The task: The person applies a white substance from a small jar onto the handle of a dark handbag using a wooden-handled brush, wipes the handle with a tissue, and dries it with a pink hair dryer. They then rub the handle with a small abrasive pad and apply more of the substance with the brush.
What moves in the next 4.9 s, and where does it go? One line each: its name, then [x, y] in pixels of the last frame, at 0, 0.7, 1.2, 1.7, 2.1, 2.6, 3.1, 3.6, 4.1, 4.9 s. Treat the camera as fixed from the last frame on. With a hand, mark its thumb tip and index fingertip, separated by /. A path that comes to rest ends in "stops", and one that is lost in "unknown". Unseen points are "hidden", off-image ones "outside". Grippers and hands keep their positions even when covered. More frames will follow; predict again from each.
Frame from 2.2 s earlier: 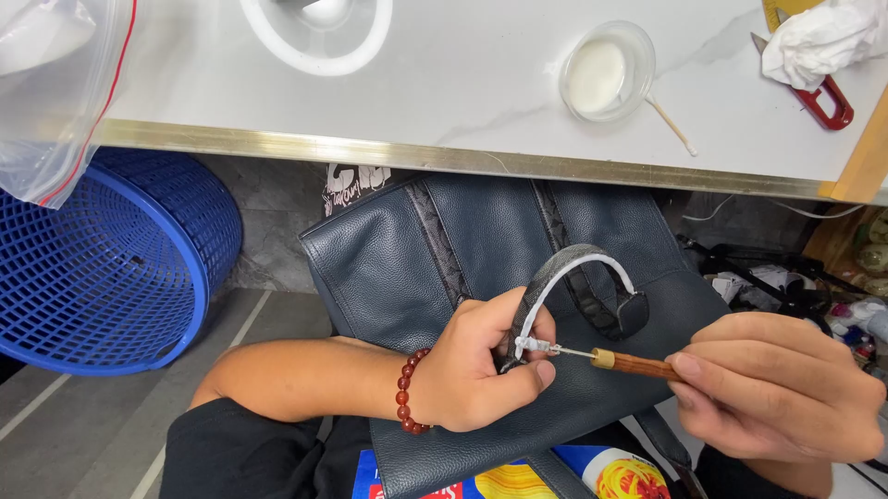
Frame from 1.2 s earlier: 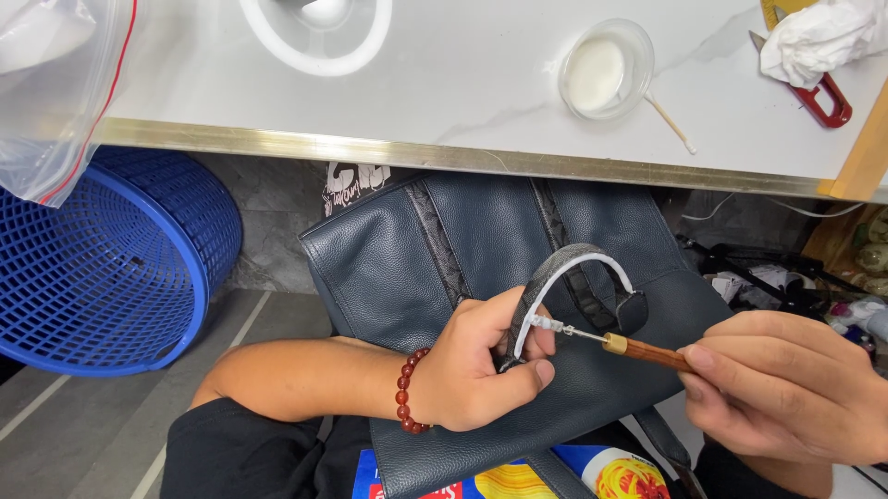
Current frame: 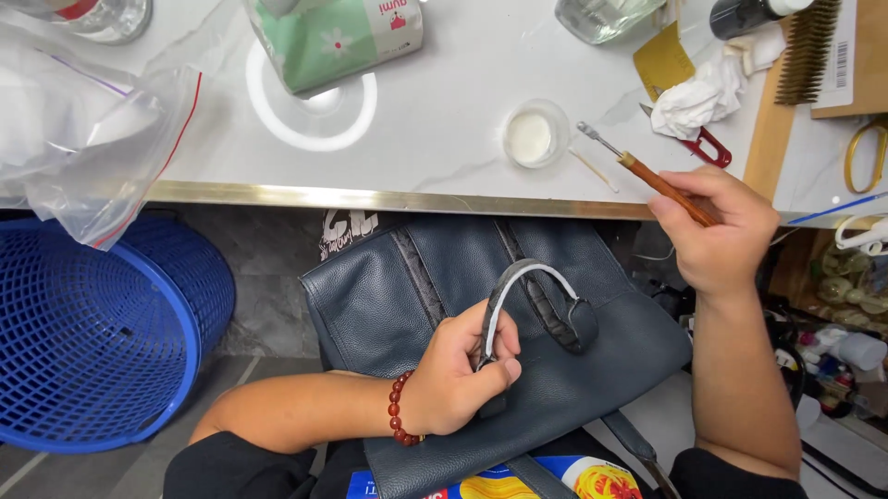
dark leather handbag: [493, 340] [494, 337] [502, 338] [499, 334] [481, 335] [488, 333] [499, 338] [502, 330] [507, 321] [507, 321]
wooden-handled applicator brush: [649, 176] [623, 134] [630, 129] [637, 128] stops
small clear plastic cup: [534, 134] [569, 118] [578, 111] stops
crumpled white tissue: [713, 83] [713, 83] [713, 83] [718, 88] [758, 229] [736, 245] [720, 178] [591, 352] [555, 354] [542, 368]
crumpled white tissue: [681, 112] [681, 112] [681, 112] [688, 87] [655, 158] [634, 160] stops
right hand: [654, 198]/[666, 184] [656, 145]/[678, 125] [638, 146]/[641, 122] [714, 92]/[716, 74] [778, 228]/[794, 219] [770, 250]/[782, 246] [767, 176]/[768, 165] [607, 379]/[609, 351] [569, 358]/[588, 335] [549, 368]/[571, 358]

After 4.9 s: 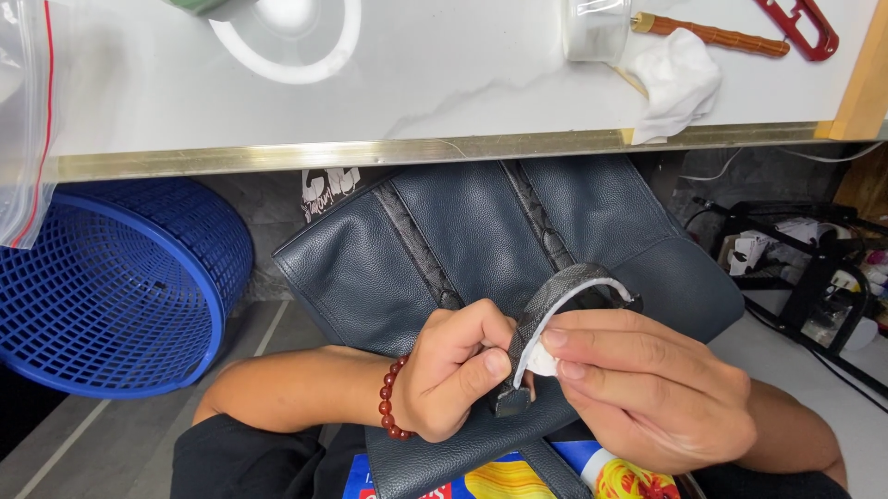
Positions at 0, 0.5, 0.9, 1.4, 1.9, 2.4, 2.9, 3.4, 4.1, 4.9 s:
dark leather handbag: [499, 305] [500, 306] [503, 306] [506, 306] [493, 322] [496, 324] [496, 323] [492, 315] [493, 312] [488, 307]
crumpled white tissue: [541, 359] [540, 362] [546, 362] [568, 346] [548, 185] [493, 261] [530, 267] [544, 292] [522, 276] [495, 313]
left hand: [501, 357]/[504, 359] [502, 357]/[505, 359] [505, 360]/[507, 361] [488, 335]/[502, 344] [500, 339]/[513, 349] [495, 345]/[503, 333] [490, 328]/[511, 326] [502, 308]/[520, 319] [499, 298]/[511, 275] [491, 309]/[492, 289]
right hand: [549, 363]/[573, 358] [550, 370]/[571, 366] [552, 365]/[579, 363] [595, 362]/[616, 356] [584, 182]/[586, 151] [527, 259]/[525, 242] [557, 264]/[563, 250] [551, 283]/[542, 265] [602, 310]/[592, 314] [630, 310]/[609, 323]

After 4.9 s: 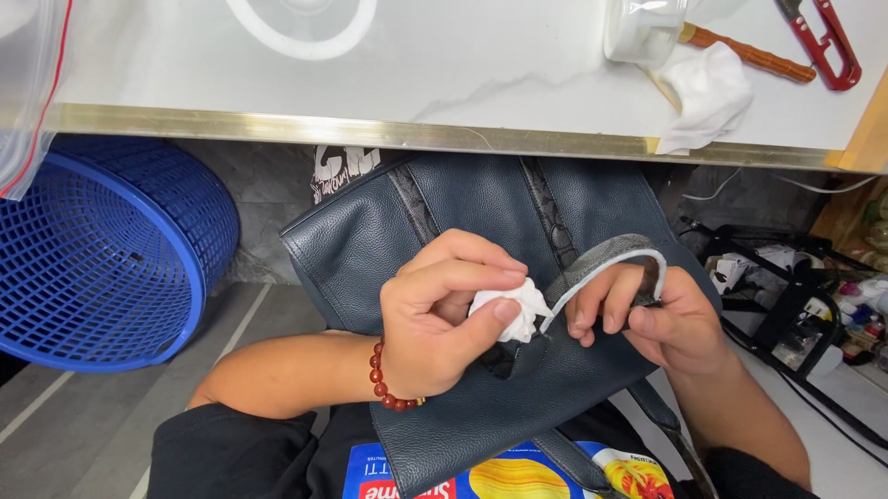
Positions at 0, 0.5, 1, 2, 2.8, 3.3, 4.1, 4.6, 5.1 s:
crumpled white tissue: [513, 308] [500, 308] [507, 318] [501, 335] [487, 313] [517, 293] [516, 323] [503, 314] [509, 327]
left hand: [507, 305]/[511, 284] [521, 315]/[520, 279] [524, 325]/[526, 302] [523, 341]/[516, 308] [503, 315]/[497, 294] [525, 296]/[527, 269] [524, 326]/[533, 308] [513, 314]/[518, 297] [522, 326]/[527, 311]
right hand: [640, 315]/[617, 327] [629, 320]/[608, 335] [618, 322]/[597, 335] [618, 313]/[596, 330] [615, 312]/[593, 331] [608, 316]/[589, 333] stops

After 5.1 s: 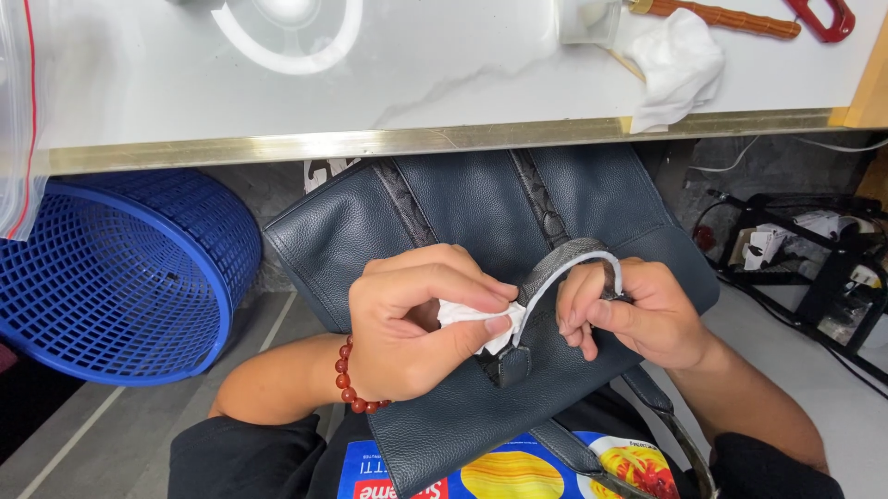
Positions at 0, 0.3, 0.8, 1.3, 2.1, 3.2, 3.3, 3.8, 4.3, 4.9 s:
dark leather handbag: [488, 305] [491, 303] [495, 303] [498, 303] [498, 298] [505, 297] [505, 296] [496, 302] [500, 297] [485, 291]
crumpled white tissue: [481, 323] [475, 330] [501, 280] [526, 288] [517, 297] hidden hidden hidden [597, 234] [620, 242]
left hand: [497, 321]/[498, 306] [487, 325]/[488, 313] [485, 266]/[483, 247] [514, 282]/[519, 259] [509, 298]/[518, 279] [493, 19]/outside [494, 14]/outside [515, 80]/[490, 59] [550, 239]/[565, 214] [578, 254]/[573, 228]
right hand: [597, 303]/[581, 320] [597, 301]/[579, 319] [592, 293]/[576, 318] [588, 292]/[574, 317] [589, 293]/[575, 315] [587, 286]/[574, 311] [588, 285]/[574, 309] [598, 282]/[581, 309] [623, 283]/[598, 306] [588, 284]/[571, 300]

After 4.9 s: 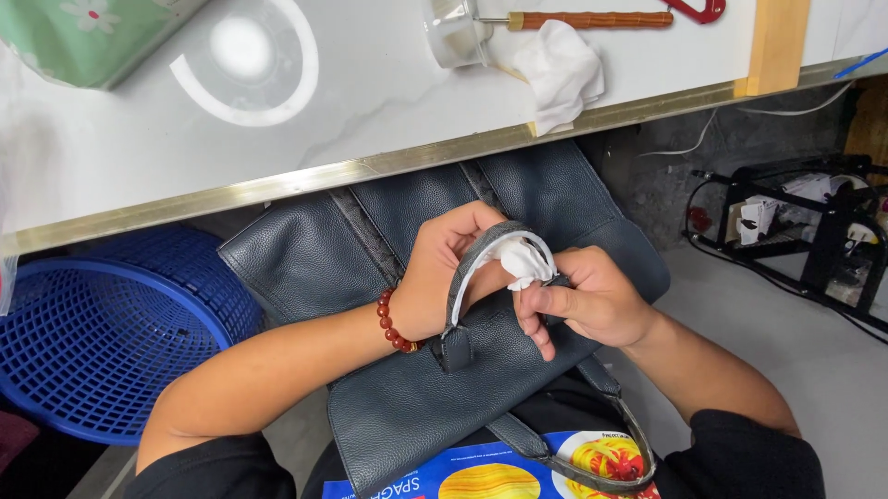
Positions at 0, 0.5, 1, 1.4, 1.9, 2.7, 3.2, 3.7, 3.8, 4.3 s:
dark leather handbag: [444, 312] [446, 313] [449, 315] [445, 311] [447, 328] [491, 437] [529, 451] [526, 444] [529, 451] [527, 461]
crumpled white tissue: [520, 261] [519, 262] [485, 237] [360, 25] outside stops
left hand: [521, 268]/[514, 244] [516, 275]/[511, 250] [488, 243]/[480, 222] [366, 113]/[274, 15] [466, 321]/[488, 297] [464, 354]/[496, 355] [456, 330]/[473, 347] [458, 362]/[468, 380] [455, 364]/[467, 383] [470, 380]/[499, 358]
right hand: [538, 295]/[528, 311] [531, 296]/[521, 309] [538, 301]/[530, 316] [548, 300]/[526, 292] [551, 276]/[527, 265] [666, 461]/[643, 452] outside/[657, 471] outside outside [878, 397]/outside

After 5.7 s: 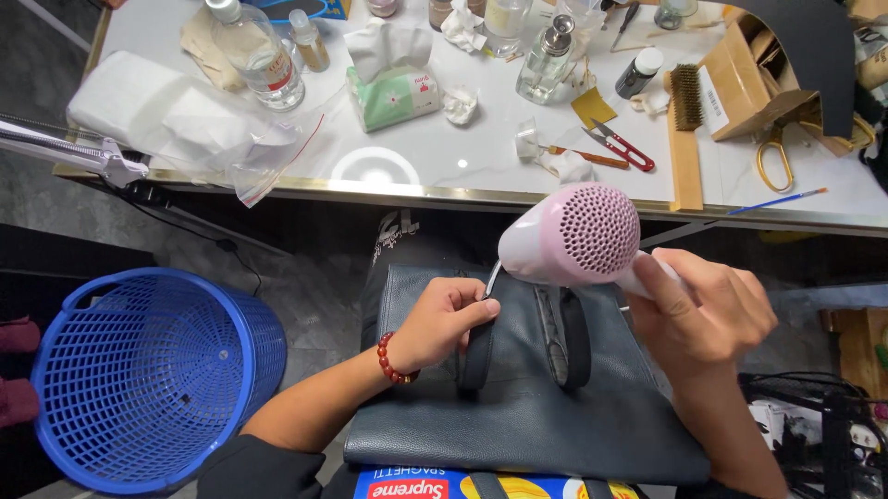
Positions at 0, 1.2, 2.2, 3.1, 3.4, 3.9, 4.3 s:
pink and white hair dryer: [576, 238] [570, 231] [532, 246] [569, 201] [602, 202] [610, 206] [603, 203]
left hand: [495, 305]/[484, 321] [490, 299]/[483, 322] [490, 307]/[477, 329] [489, 313]/[479, 331] [482, 309]/[474, 329] [476, 304]/[471, 326] [475, 303]/[471, 325]
right hand: [615, 277]/[626, 261] [615, 262]/[616, 243] [593, 275]/[589, 261] [623, 238]/[642, 207] [652, 238]/[677, 206] [667, 250]/[683, 212] [652, 245]/[680, 217]

